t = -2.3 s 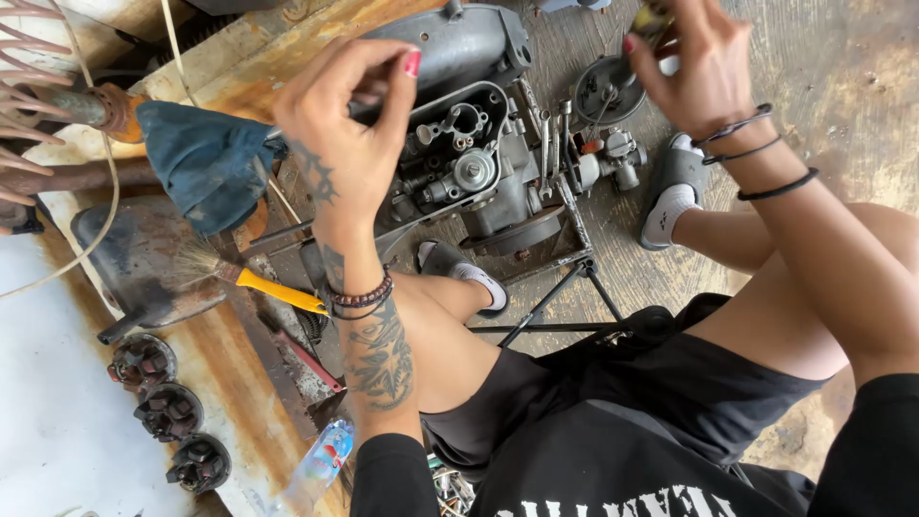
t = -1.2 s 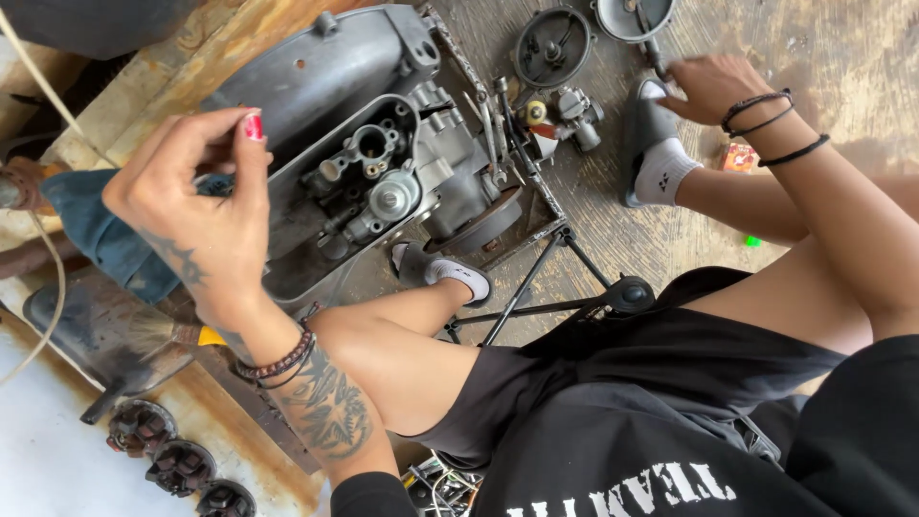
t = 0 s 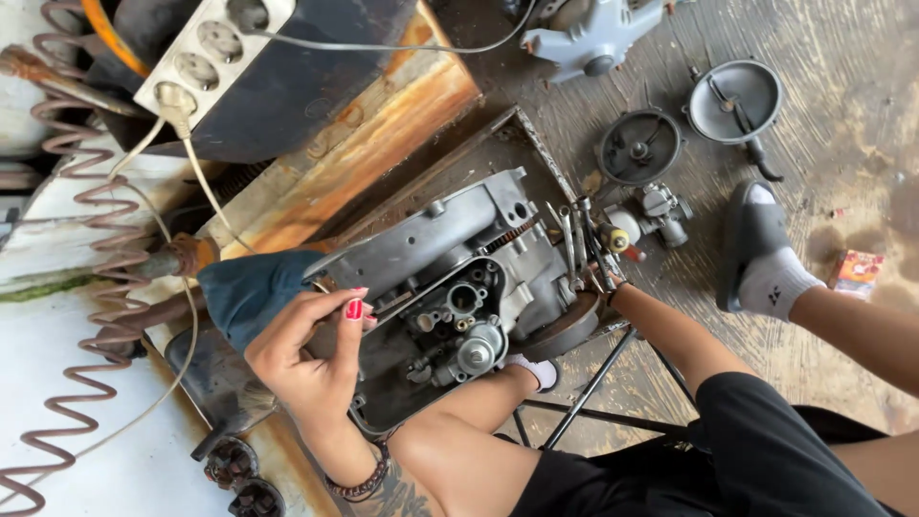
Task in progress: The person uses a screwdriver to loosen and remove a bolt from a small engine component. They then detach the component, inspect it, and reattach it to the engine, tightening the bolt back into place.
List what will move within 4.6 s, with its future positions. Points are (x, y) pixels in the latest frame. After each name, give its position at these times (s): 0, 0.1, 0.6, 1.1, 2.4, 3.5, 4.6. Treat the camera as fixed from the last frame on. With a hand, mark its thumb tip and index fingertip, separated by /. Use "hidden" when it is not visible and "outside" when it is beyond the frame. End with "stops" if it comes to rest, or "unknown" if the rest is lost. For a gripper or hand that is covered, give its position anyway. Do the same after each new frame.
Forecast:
yellow and black screwdriver: hidden hidden hidden (699, 190) (487, 342) (498, 378) (499, 407)
left hand: (360, 292)/(368, 297) (357, 285)/(367, 291) (335, 311)/(344, 307) (429, 388)/(443, 354) (493, 327)/(482, 314) (535, 334)/(477, 321) (465, 367)/(448, 345)
right hand: (551, 276)/(543, 268) (562, 281)/(554, 272) (645, 302)/(643, 270) (679, 179)/(753, 133) (451, 387)/(489, 285) (490, 397)/(489, 325) (512, 416)/(517, 344)

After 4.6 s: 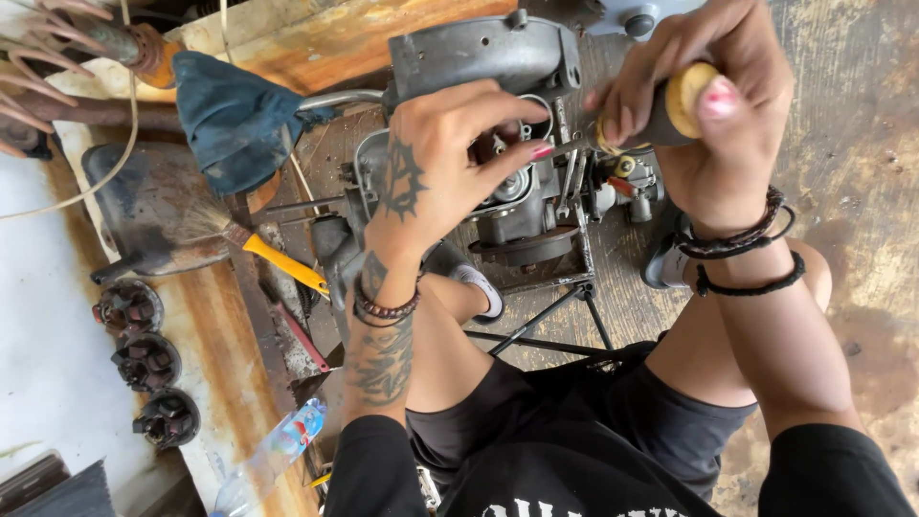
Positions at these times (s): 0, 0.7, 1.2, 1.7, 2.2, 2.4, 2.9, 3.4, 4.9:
yellow and black screwdriver: (646, 121) (627, 106) (641, 113) (631, 109) (626, 102) (626, 115) (626, 97) (634, 105) (615, 130)
left hand: (555, 147)/(546, 122) (594, 137)/(582, 104) (601, 154)/(574, 133) (586, 140)/(574, 133) (577, 139)/(557, 123) (583, 155)/(567, 146) (586, 147)/(558, 125) (591, 148)/(564, 126) (581, 161)/(559, 146)
right hand: (702, 84)/(683, 64) (647, 102)/(674, 62) (678, 103)/outside (673, 114)/(693, 21) (614, 122)/(633, 42) (617, 141)/(625, 60) (669, 99)/(671, 32) (682, 112)/(676, 57) (679, 112)/(647, 80)

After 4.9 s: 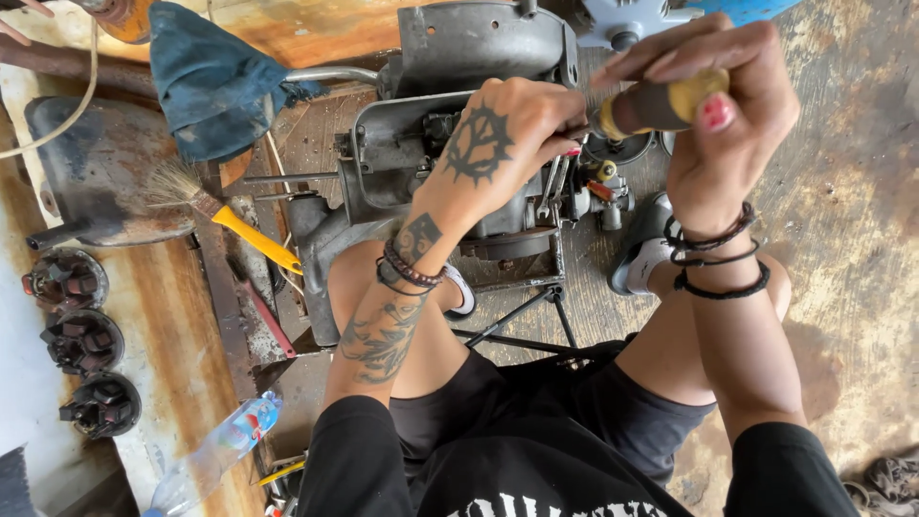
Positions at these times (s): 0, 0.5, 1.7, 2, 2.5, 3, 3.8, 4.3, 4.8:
yellow and black screwdriver: (639, 109) (639, 112) (556, 135) (554, 132) (668, 69) (641, 109) (632, 101) (640, 112) (627, 118)
left hand: (582, 152)/(564, 134) (576, 137)/(558, 135) (494, 192)/(485, 165) (501, 192)/(493, 159) (502, 188)/(496, 155) (505, 192)/(491, 161) (503, 191)/(478, 170) (500, 190)/(477, 170) (496, 191)/(469, 174)
right hand: (710, 91)/(671, 65) (680, 97)/(662, 88) (527, 152)/(544, 132) (521, 152)/(546, 130) (722, 37)/(735, 17) (728, 63)/(708, 41) (722, 78)/(712, 4) (713, 104)/(717, 103) (719, 104)/(696, 67)

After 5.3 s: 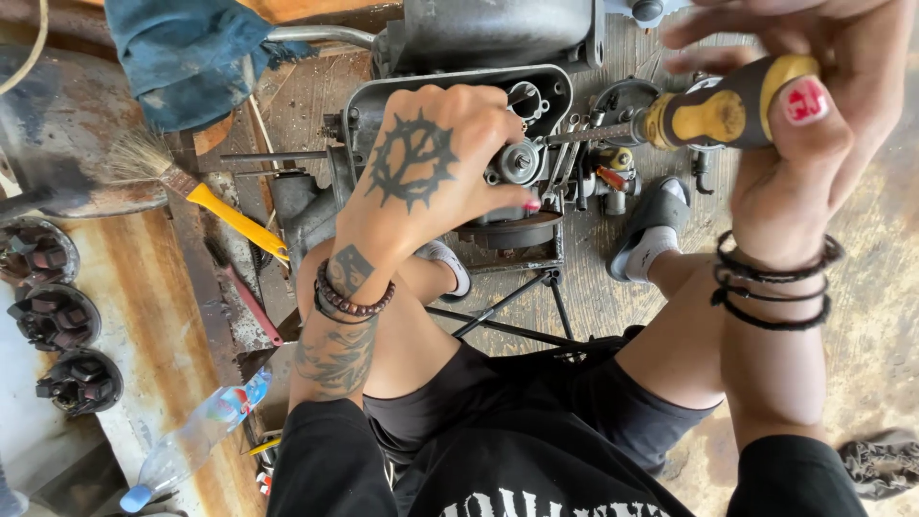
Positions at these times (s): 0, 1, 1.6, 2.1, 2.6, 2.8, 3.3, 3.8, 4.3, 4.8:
yellow and black screwdriver: (686, 118) (678, 109) (694, 102) (679, 101) (677, 128) (652, 121) (657, 65) (670, 97) (666, 108) (773, 87)
left hand: (541, 202)/(508, 148) (613, 155)/(594, 125) (609, 140)/(601, 125) (614, 137)/(595, 117) (609, 144)/(592, 129) (603, 150)/(607, 128) (591, 134)/(586, 119) (605, 148)/(583, 120) (619, 149)/(592, 120) (517, 176)/(516, 137)
right hand: (792, 83)/(781, 13) (688, 147)/(703, 57) (691, 129)/(708, 28) (647, 156)/(703, 76) (629, 146)/(682, 26) (627, 144)/(659, 77) (603, 87)/(609, 16) (623, 116)/(671, 18) (635, 136)/(679, 72) (754, 30)/(771, 39)

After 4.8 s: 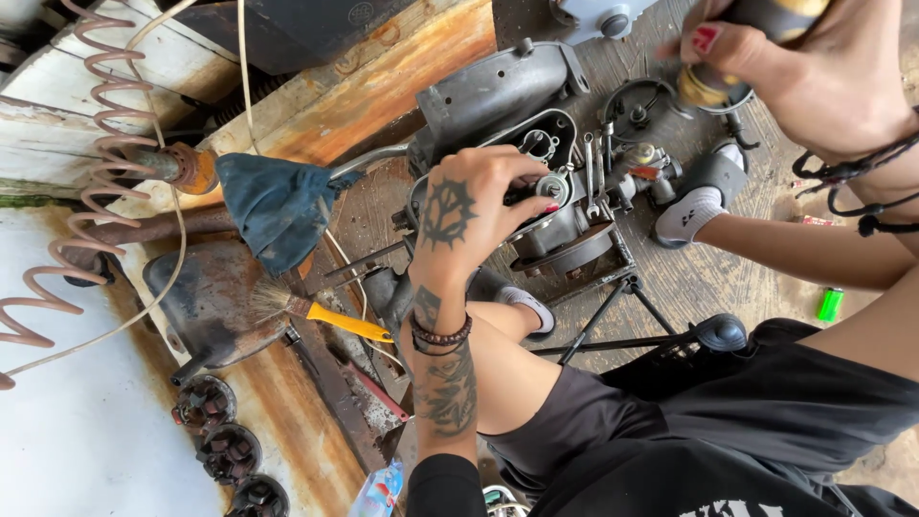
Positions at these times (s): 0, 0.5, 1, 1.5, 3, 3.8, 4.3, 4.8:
yellow and black screwdriver: (732, 57) (609, 153) (598, 161) (599, 140) (688, 95) (685, 107) (665, 110) (658, 95)
left hand: (558, 202)/(545, 174) (537, 209)/(542, 183) (546, 228)/(542, 180) (547, 215)/(534, 184) (560, 211)/(562, 172) stops
right hand: (695, 27)/(712, 27) (578, 175)/(582, 163) (569, 174)/(576, 167) (571, 171)/(566, 169) (732, 80)/(743, 55) (817, 33)/(763, 79) (757, 38)/(712, 90) (721, 36)/(699, 54)

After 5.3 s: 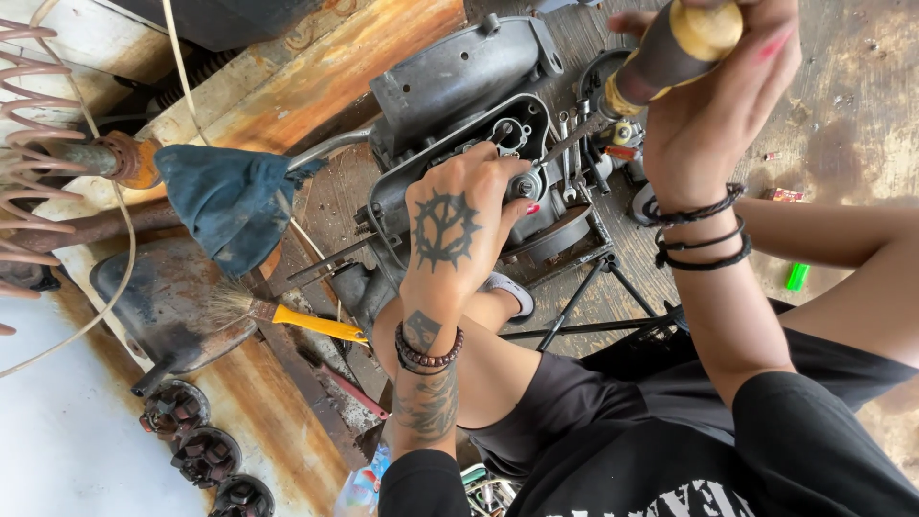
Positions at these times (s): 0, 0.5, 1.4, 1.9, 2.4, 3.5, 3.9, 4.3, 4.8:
yellow and black screwdriver: (639, 79) (626, 98) (651, 122) (630, 86) (611, 105) (610, 103) (608, 76) (614, 78) (617, 84)
left hand: (528, 206)/(529, 169) (528, 202)/(529, 168) (526, 206)/(529, 169) (530, 198)/(520, 164) (540, 182)/(533, 163) (538, 176)/(518, 178) (534, 176)/(516, 180) (540, 180)/(520, 179) (536, 190)/(529, 169)
right hand: (777, 35)/(719, 9) (673, 57)/(669, 46) (872, 139)/(743, 54) (691, 75)/(688, 36) (650, 98)/(602, 89) (586, 71)/(611, 66) (631, 95)/(562, 26) (610, 108)/(574, 10) (655, 109)/(575, 46)

